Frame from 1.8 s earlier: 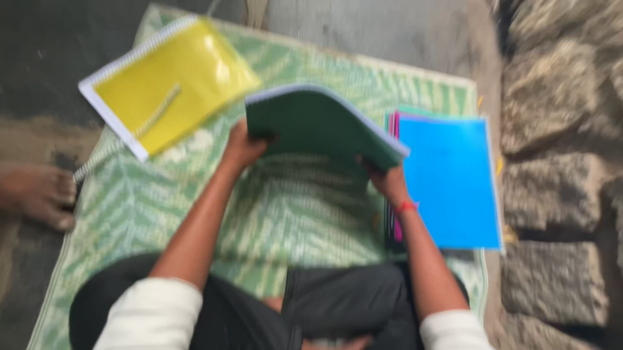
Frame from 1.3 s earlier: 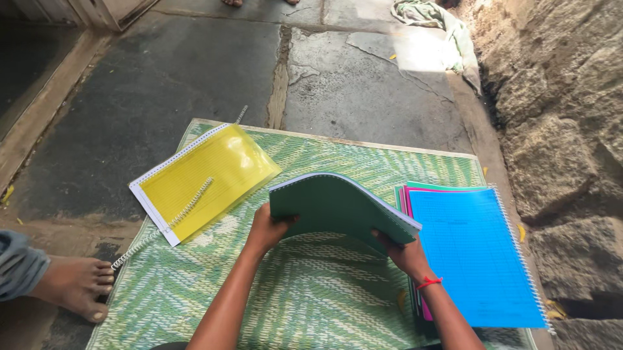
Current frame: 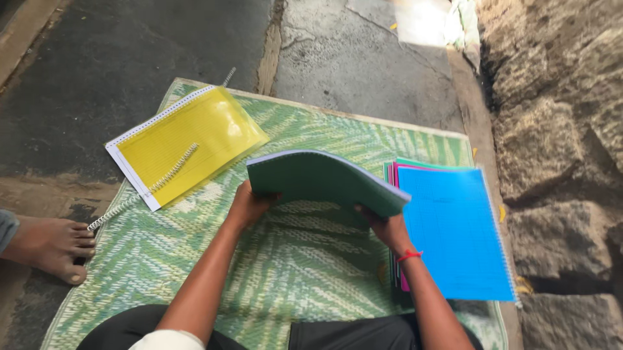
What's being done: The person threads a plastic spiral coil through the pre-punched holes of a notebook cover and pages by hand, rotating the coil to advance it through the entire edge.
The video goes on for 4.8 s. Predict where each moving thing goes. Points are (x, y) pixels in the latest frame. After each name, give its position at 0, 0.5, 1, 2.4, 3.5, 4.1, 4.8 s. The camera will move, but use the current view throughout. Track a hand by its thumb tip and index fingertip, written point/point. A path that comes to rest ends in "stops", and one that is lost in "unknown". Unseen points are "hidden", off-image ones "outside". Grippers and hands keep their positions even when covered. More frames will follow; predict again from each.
green-covered punched notebook: (323, 181) (306, 215) (301, 251) (293, 265) stops
white plastic spiral coil: (146, 192) (146, 192) (146, 192) (146, 192) (308, 141) (332, 194) (378, 213)
left hand: (279, 195)/(279, 186) (258, 229)/(261, 203) (315, 191)/(312, 178) (331, 219)/(329, 205) (304, 146)/(305, 140) (327, 195)/(323, 186) (333, 204)/(334, 197)
right hand: (360, 210)/(363, 199) (351, 234)/(349, 224) (339, 259)/(335, 242) (342, 221)/(348, 214) (338, 219)/(346, 210) (337, 218)/(344, 213) (349, 202)/(349, 191)

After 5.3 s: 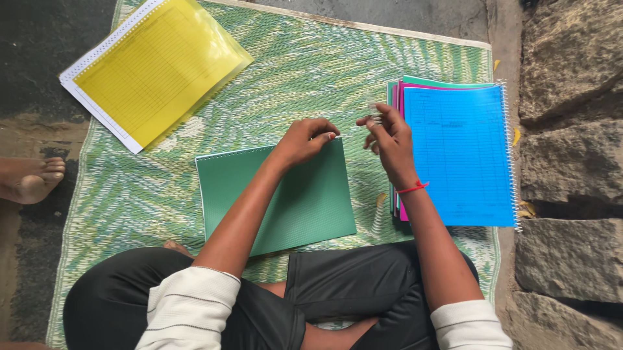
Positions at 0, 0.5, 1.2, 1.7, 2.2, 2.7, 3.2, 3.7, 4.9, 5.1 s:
white plastic spiral coil: (384, 146) (377, 154) (381, 164) (378, 164) (378, 164) (377, 164) (376, 163) (377, 163) (375, 156) (380, 159)
left hand: (332, 137)/(336, 133) (331, 141)/(335, 135) (329, 141)/(334, 136) (330, 142)/(334, 137) (333, 142)/(335, 139) (334, 142)/(334, 140) (334, 139)/(335, 139) (338, 140)/(332, 145) (332, 150)/(341, 144) (332, 150)/(341, 144)
right hand: (370, 121)/(369, 108) (355, 144)/(355, 139) (349, 140)/(351, 145) (348, 138)/(354, 147) (347, 140)/(354, 147) (346, 142)/(351, 147) (346, 146)/(351, 141) (348, 144)/(350, 143) (357, 144)/(357, 139) (359, 141)/(359, 148)

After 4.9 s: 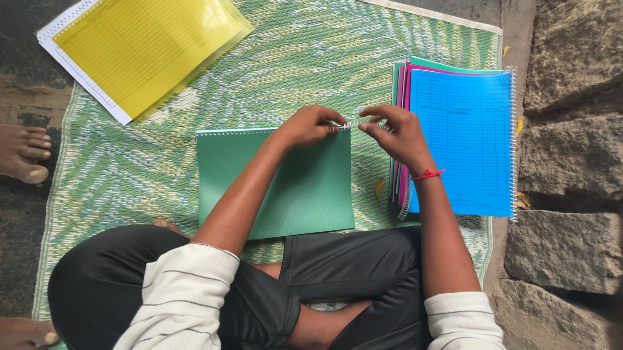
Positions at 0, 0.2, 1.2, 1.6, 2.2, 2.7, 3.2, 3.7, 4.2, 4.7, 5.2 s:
left hand: (335, 130)/(344, 124) (335, 129)/(344, 123) (340, 132)/(343, 129) (347, 129)/(342, 129) (344, 126)/(338, 128) (344, 131)/(341, 128) (346, 134)/(341, 130) (344, 127)/(336, 130) stops
right hand: (363, 125)/(363, 119) (365, 121)/(364, 129) (361, 122)/(362, 128) (362, 122)/(362, 130) (360, 126)/(360, 129) (358, 130)/(361, 127) (360, 126)/(358, 130) (358, 125)/(357, 132) (356, 125)/(356, 126) (354, 126)/(355, 125) (354, 130)/(356, 133)

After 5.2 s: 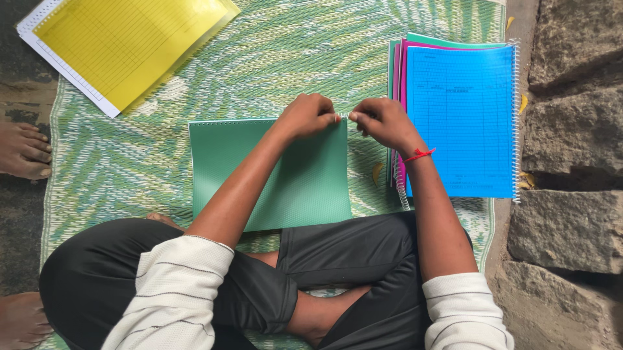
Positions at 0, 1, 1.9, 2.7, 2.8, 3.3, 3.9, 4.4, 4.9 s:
left hand: (339, 119)/(331, 117) (337, 115)/(326, 117) (330, 119)/(330, 111) (328, 120)/(325, 114) (330, 117)/(322, 116) (324, 124)/(321, 115) (326, 118)/(319, 113) (325, 116)/(318, 116) (323, 115)/(323, 108)

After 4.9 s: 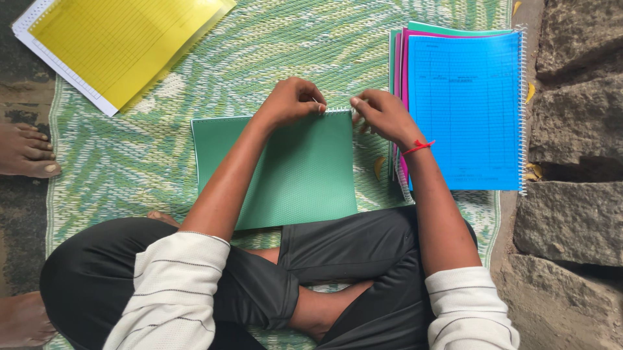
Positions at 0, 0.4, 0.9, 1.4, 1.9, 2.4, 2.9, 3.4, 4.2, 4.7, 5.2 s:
white plastic spiral coil: (380, 122) (381, 121) (375, 112) stops
left hand: (322, 109)/(322, 103) (319, 115)/(313, 109) (315, 114)/(314, 108) (318, 115)/(311, 109) (316, 118)/(311, 111) (314, 115)/(307, 109) (310, 119)/(308, 105) (306, 120)/(304, 111) (304, 114)/(305, 104) (303, 116)/(305, 106) (306, 110)/(298, 107)

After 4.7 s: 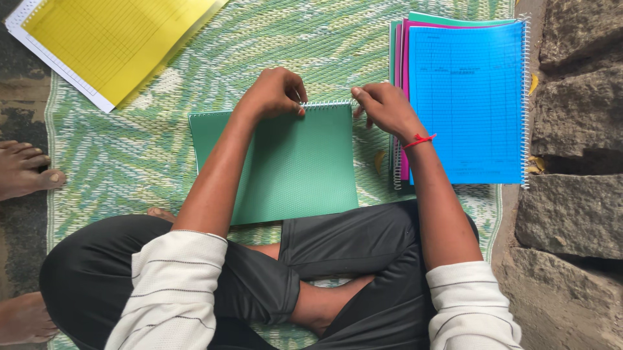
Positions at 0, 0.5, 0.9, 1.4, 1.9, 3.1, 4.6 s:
green-covered punched notebook: (275, 163) (274, 164) (274, 164) (291, 170) (287, 164) (274, 164) (275, 164)
left hand: (301, 112)/(303, 101) (304, 106)/(296, 103) (300, 109)/(295, 103) (308, 117)/(305, 109) (304, 109)/(311, 99) (301, 112)/(294, 104) (298, 103)/(288, 101)
right hand: (352, 96)/(354, 104) (353, 97)/(360, 109) (352, 99)/(355, 104) (360, 95)/(362, 100) (357, 93)/(362, 100) (351, 108)/(356, 100) (350, 109)/(349, 102)

